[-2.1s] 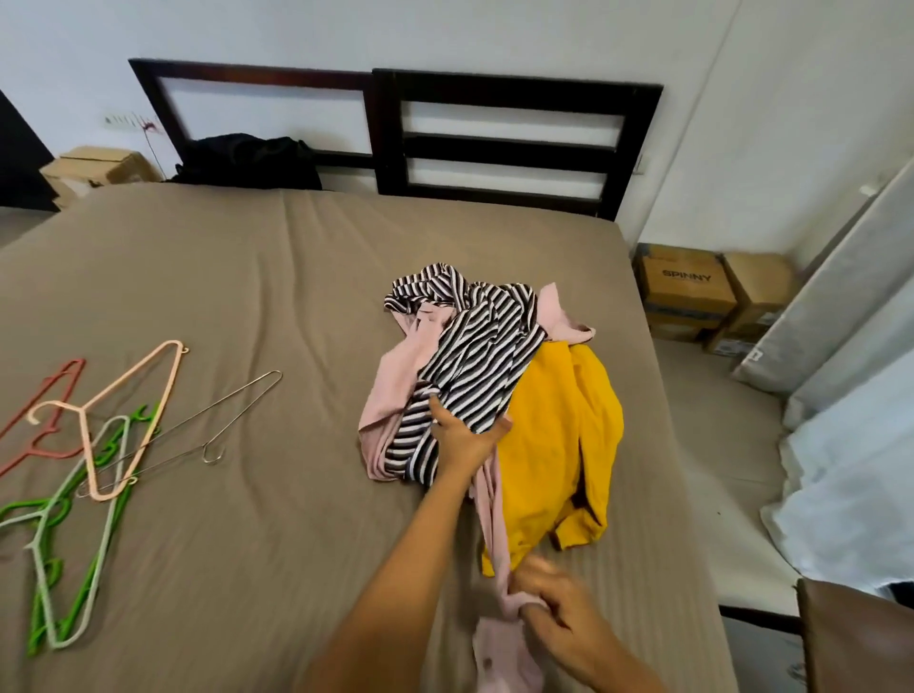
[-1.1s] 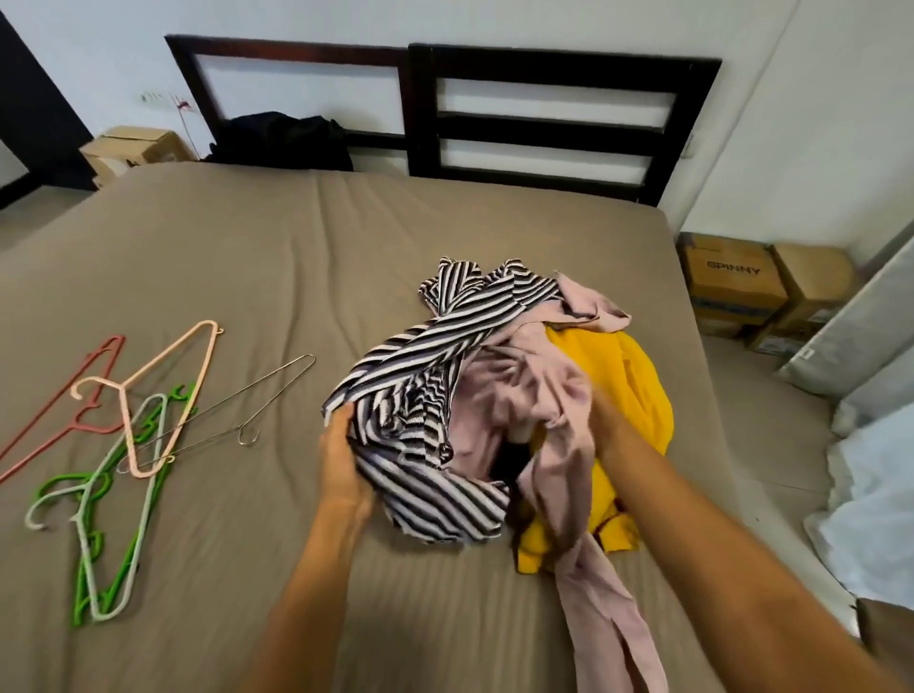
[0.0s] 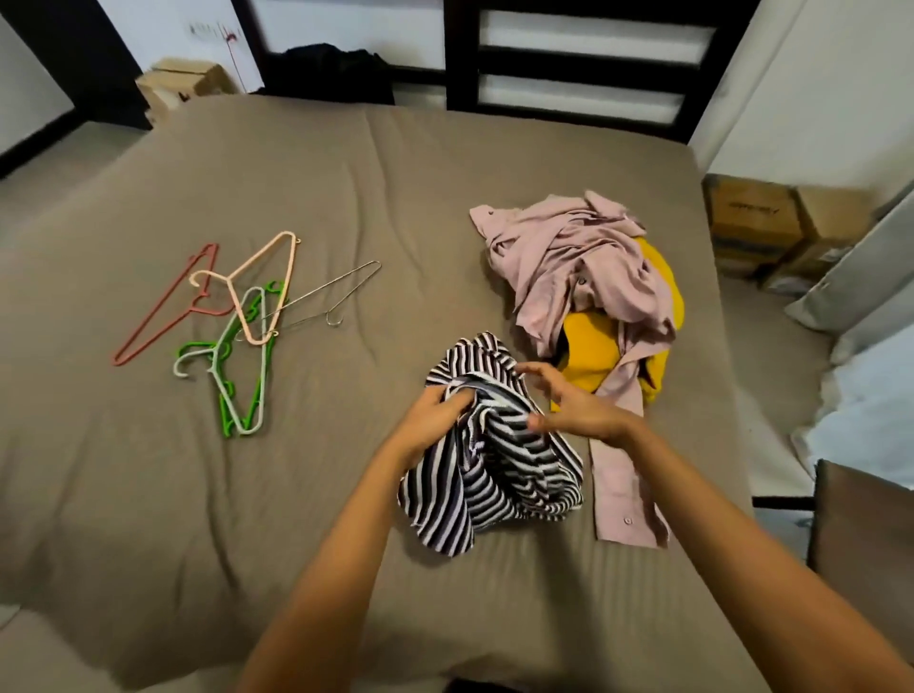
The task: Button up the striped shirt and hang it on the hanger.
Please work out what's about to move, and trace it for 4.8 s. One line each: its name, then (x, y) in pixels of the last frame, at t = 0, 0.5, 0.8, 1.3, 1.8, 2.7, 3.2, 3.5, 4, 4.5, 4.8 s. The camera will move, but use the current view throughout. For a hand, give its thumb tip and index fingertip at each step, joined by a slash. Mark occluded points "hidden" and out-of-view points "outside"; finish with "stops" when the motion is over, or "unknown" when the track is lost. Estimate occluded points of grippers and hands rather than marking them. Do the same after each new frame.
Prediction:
black and white striped shirt: (488, 443) (571, 529) (642, 539) (544, 504) (541, 512) (515, 557) (500, 409) (487, 414) (502, 418) (523, 461) (513, 453)
left hand: (473, 389)/(484, 393) (470, 460)/(471, 439) (490, 415)/(498, 418) (452, 325)/(426, 374) (463, 563)/(479, 522) (518, 547)/(517, 514) (428, 339)/(398, 329) (488, 450)/(467, 434) (429, 364)/(429, 371) (446, 376)/(429, 375) (384, 366)/(379, 374)
right hand: (513, 417)/(510, 384) (646, 475)/(634, 458) (838, 490)/(815, 426) (645, 376)/(640, 358) (638, 530)/(626, 490) (615, 511)/(612, 539) (596, 378)/(609, 347) (596, 449)/(617, 450) (583, 515)/(584, 520) (615, 478)/(608, 474) (583, 462)/(593, 455)

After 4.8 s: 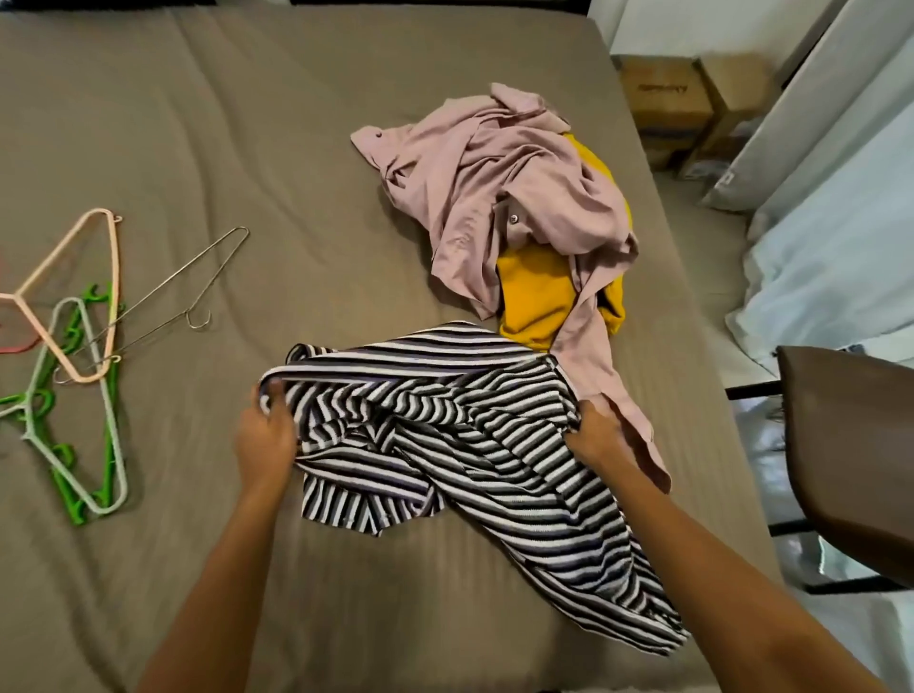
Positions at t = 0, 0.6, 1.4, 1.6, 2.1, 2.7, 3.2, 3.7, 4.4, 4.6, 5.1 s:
black and white striped shirt: (478, 443) (467, 475) (490, 443) (487, 419) (393, 394) (412, 407) (490, 432) (641, 370) (564, 608) (533, 659) (507, 457)
left hand: (273, 379)/(273, 387) (446, 424)/(428, 395) (380, 326)/(384, 300) (339, 266)/(357, 269) (212, 129)/(245, 130) (372, 305)/(333, 251) (522, 190)/(521, 173) outside outside (270, 298)/(290, 258) (478, 136)/(442, 87)
right hand: (561, 427)/(569, 414) (526, 527)/(504, 518) (624, 338)/(633, 365) (594, 313)/(614, 278) (537, 497)/(604, 451) (526, 413)/(523, 388) (546, 369)/(525, 312) outside outside outside (563, 127)/(624, 63)

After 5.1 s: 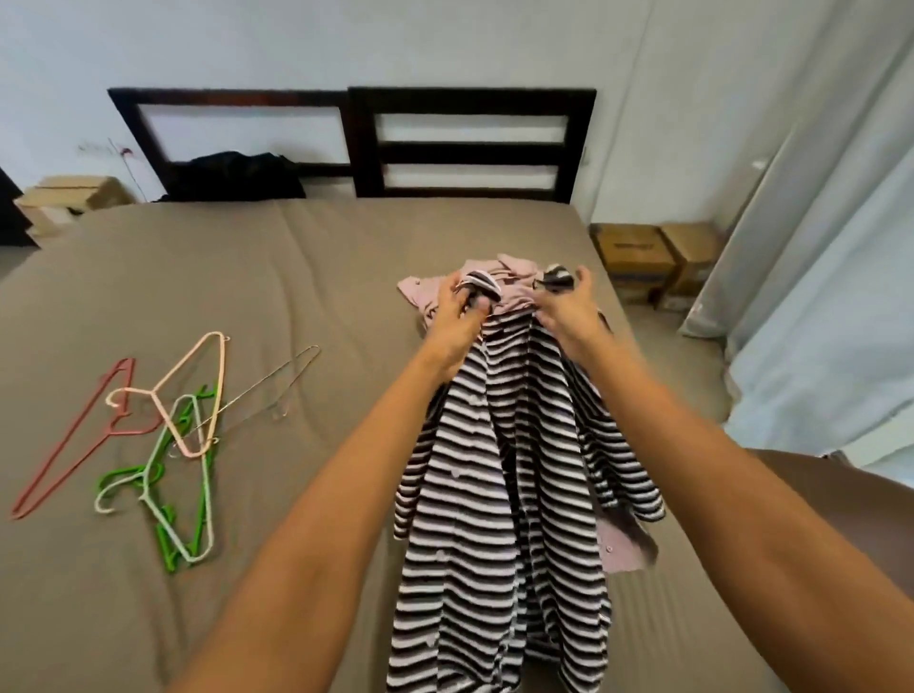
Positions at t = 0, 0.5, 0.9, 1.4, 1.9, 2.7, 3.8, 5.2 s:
black and white striped shirt: (507, 493) (529, 487) (532, 479) (533, 484) (534, 490) (527, 493) (531, 510) (525, 518)
left hand: (488, 308)/(470, 283) (494, 588)/(473, 584) (497, 584)/(479, 581) (526, 602)/(504, 598) (539, 623)/(529, 600) (544, 641)/(519, 594) (529, 611)/(531, 607) (499, 579)/(510, 593)
right hand: (532, 303)/(564, 271) (559, 590)/(558, 584) (547, 596)/(553, 594) (555, 606)/(562, 589) (555, 643)/(554, 605) (539, 613)/(542, 598) (541, 613)/(534, 610) (535, 595)/(535, 563)

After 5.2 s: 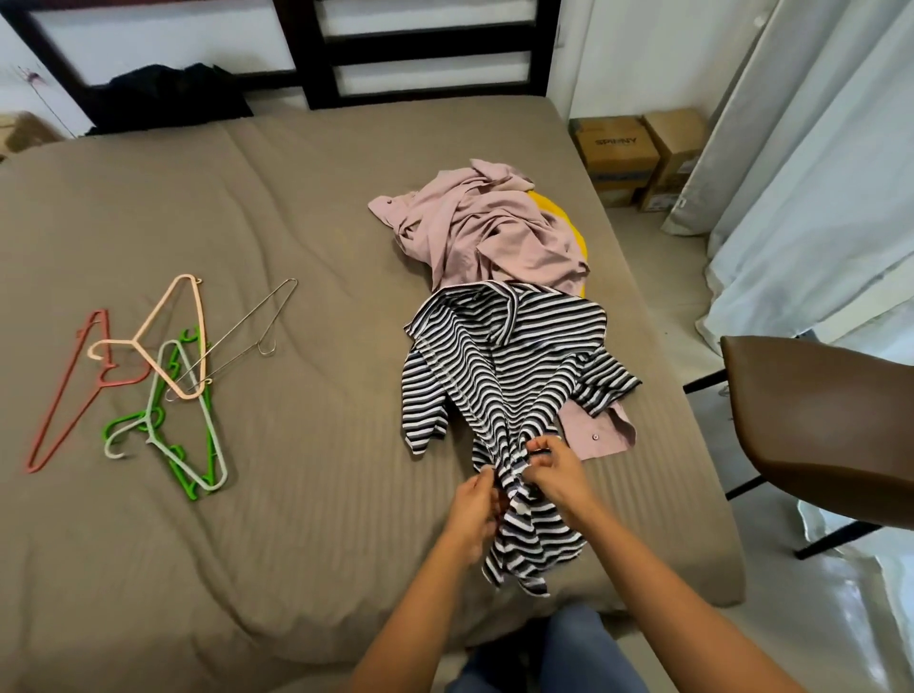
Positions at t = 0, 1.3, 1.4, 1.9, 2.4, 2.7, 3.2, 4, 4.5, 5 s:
black and white striped shirt: (514, 414) (527, 404) (528, 405) (527, 405) (524, 405) (523, 405) (524, 407) (522, 419) (527, 428) (518, 425)
left hand: (494, 468)/(505, 478) (520, 444)/(524, 446) (520, 443)/(525, 449) (522, 442)/(529, 445) (520, 446)/(525, 446) (525, 444)/(525, 471) (517, 459)/(530, 461) (504, 430)/(508, 433) (485, 435)/(477, 433) (516, 451)/(510, 444)
right hand: (527, 478)/(526, 451) (530, 440)/(535, 430) (529, 442)/(532, 434) (530, 447)/(534, 442) (538, 447)/(531, 447) (530, 450)/(529, 449) (538, 453)/(537, 457) (538, 447)/(533, 445) (582, 412)/(580, 412) (522, 441)/(520, 436)

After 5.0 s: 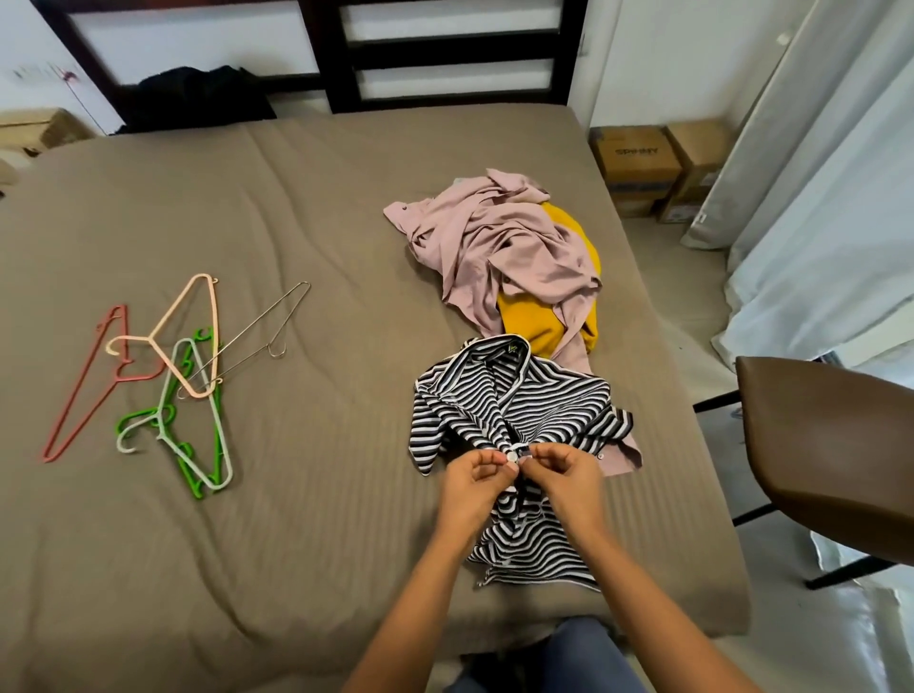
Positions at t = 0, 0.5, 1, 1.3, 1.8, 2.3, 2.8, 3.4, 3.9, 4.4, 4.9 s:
black and white striped shirt: (518, 446) (520, 447) (517, 443) (519, 444) (521, 455) (525, 466) (528, 488) (530, 495) stops
left hand: (515, 472)/(509, 465) (514, 463)/(513, 465) (515, 452)/(517, 464) (508, 463)/(519, 479) (507, 466)/(514, 493) (511, 470)/(516, 485) (518, 476)/(523, 497) (502, 451)/(512, 462) (524, 455)/(518, 450) (518, 459)/(518, 451) (510, 466)/(509, 455)
right hand: (521, 462)/(520, 458) (519, 468)/(519, 460) (517, 459)/(515, 456) (513, 465)/(519, 472) (514, 478)/(521, 487) (527, 483)/(532, 493) (541, 444)/(553, 451) (513, 470)/(529, 463) (538, 442)/(542, 442) (520, 468)/(523, 461) (526, 459)/(520, 464)

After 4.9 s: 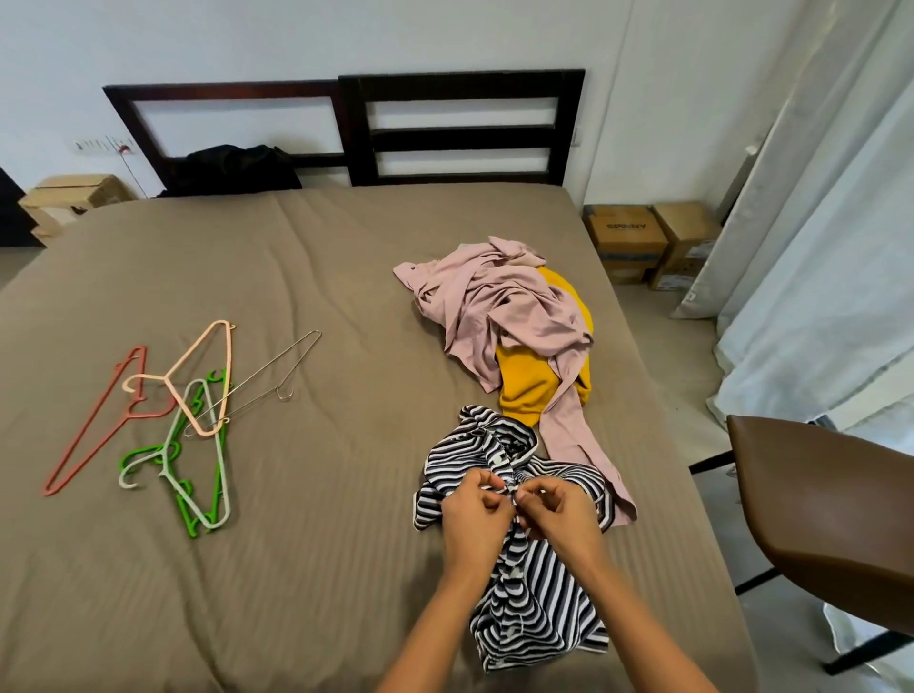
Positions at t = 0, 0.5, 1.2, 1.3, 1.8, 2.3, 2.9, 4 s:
left hand: (505, 502)/(504, 489) (493, 515)/(486, 506) (485, 523)/(482, 522) (494, 523)/(489, 529) (502, 505)/(505, 513) (476, 490)/(470, 488) (487, 477)/(492, 483) (510, 469)/(498, 458)
right hand: (520, 496)/(514, 500) (505, 529)/(508, 527) (506, 541)/(505, 539) (524, 502)/(529, 520) (501, 526)/(521, 515) (559, 507)/(566, 493) (558, 485)/(563, 480) (514, 465)/(515, 450)

